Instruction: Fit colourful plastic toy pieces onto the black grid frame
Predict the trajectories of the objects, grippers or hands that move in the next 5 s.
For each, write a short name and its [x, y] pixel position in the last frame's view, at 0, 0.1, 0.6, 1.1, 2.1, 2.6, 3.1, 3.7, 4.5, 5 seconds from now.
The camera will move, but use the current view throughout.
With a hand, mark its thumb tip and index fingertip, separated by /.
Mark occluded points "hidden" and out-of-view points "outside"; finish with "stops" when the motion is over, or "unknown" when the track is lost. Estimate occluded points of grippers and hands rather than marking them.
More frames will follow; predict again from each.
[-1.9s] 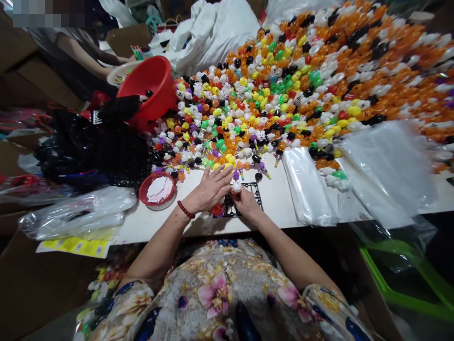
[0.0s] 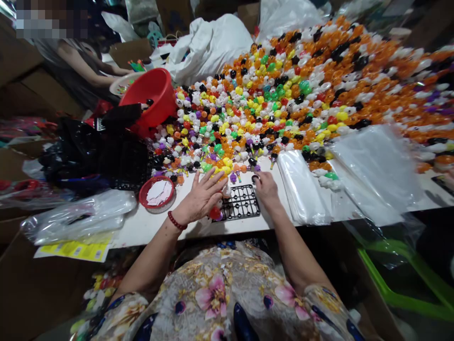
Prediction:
black round toy piece: hidden hidden [241, 182] [241, 190] [236, 191] [231, 209] hidden hidden hidden hidden
orange pumpkin toy piece: hidden hidden hidden hidden hidden hidden hidden hidden [240, 198] [230, 199]
left hand: [220, 195]/[229, 181] [218, 199]/[226, 184] [220, 209]/[228, 192] [219, 208]/[228, 190] [213, 206]/[222, 186] [222, 217]/[232, 209] [222, 205]/[230, 200] [221, 197]/[229, 194] stops
right hand: [252, 180]/[248, 178] [260, 176]/[257, 175] [256, 191]/[254, 192] [239, 203]/[238, 202] [241, 208]/[236, 204] [242, 214]/[239, 215] [225, 206]/[220, 206] [265, 164]/[272, 163] [227, 205]/[229, 203] [226, 205]/[224, 202]

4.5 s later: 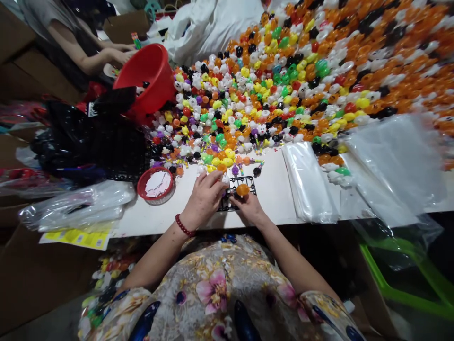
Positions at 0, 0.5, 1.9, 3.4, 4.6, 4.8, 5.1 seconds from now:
orange pumpkin toy piece: [243, 191] [231, 192] [227, 191] stops
white round toy piece: hidden hidden hidden hidden [243, 198] [236, 201] [232, 201]
left hand: [223, 189]/[228, 186] [223, 189]/[229, 185] [224, 201]/[234, 186] [216, 201]/[228, 191] [221, 199]/[234, 188] stops
right hand: [228, 197]/[230, 195] [227, 197]/[225, 194] [260, 146]/[259, 148] [239, 172]/[235, 175] [232, 204]/[233, 203] [229, 206]/[229, 207] [229, 206]/[225, 206]

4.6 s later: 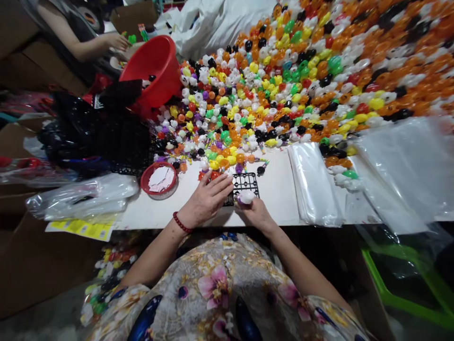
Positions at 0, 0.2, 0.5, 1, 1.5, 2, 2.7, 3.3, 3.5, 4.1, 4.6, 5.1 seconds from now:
black plastic grid frame: [239, 189] [239, 189] [239, 189] [240, 190] [222, 188] [221, 186] [221, 185] [222, 183] [222, 183] [222, 183] [221, 183] [224, 186]
white round toy piece: [246, 197] [239, 199] [234, 200] [228, 203] hidden hidden hidden hidden hidden hidden hidden hidden
orange pumpkin toy piece: hidden hidden hidden hidden hidden hidden [236, 168] [218, 193] [222, 187] [219, 187] [215, 194] [216, 193]
left hand: [224, 197]/[238, 187] [224, 197]/[237, 187] [223, 197]/[238, 185] [224, 200]/[236, 180] [209, 195]/[219, 178] [217, 188]/[219, 174] [214, 186]/[220, 171] [214, 186]/[220, 172] [214, 186]/[220, 172] [216, 185]/[220, 172] stops
right hand: [235, 202]/[236, 202] [231, 205]/[231, 206] [232, 205]/[228, 205] [229, 204]/[223, 203] [246, 167]/[239, 163] [241, 153]/[237, 153] [225, 188]/[226, 186] [222, 202]/[217, 200] [222, 197]/[220, 198] [223, 199]/[220, 201] [227, 191]/[221, 190] [252, 157]/[253, 154]

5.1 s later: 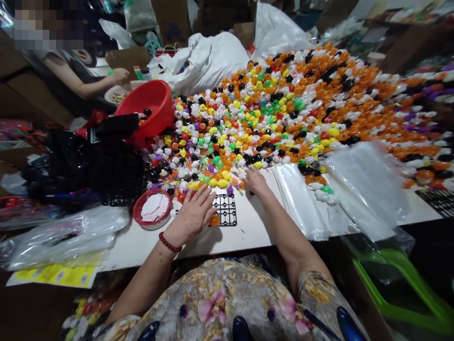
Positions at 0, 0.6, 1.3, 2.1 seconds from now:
small white and purple toy piece: hidden [233, 189] [221, 195] [213, 200]
left hand: [213, 208]/[217, 195] [212, 208]/[215, 195] [210, 207]/[215, 194] [210, 209]/[212, 210]
right hand: [242, 179]/[242, 176] [242, 187]/[236, 185] [222, 200]/[222, 197] [214, 218]/[208, 214]

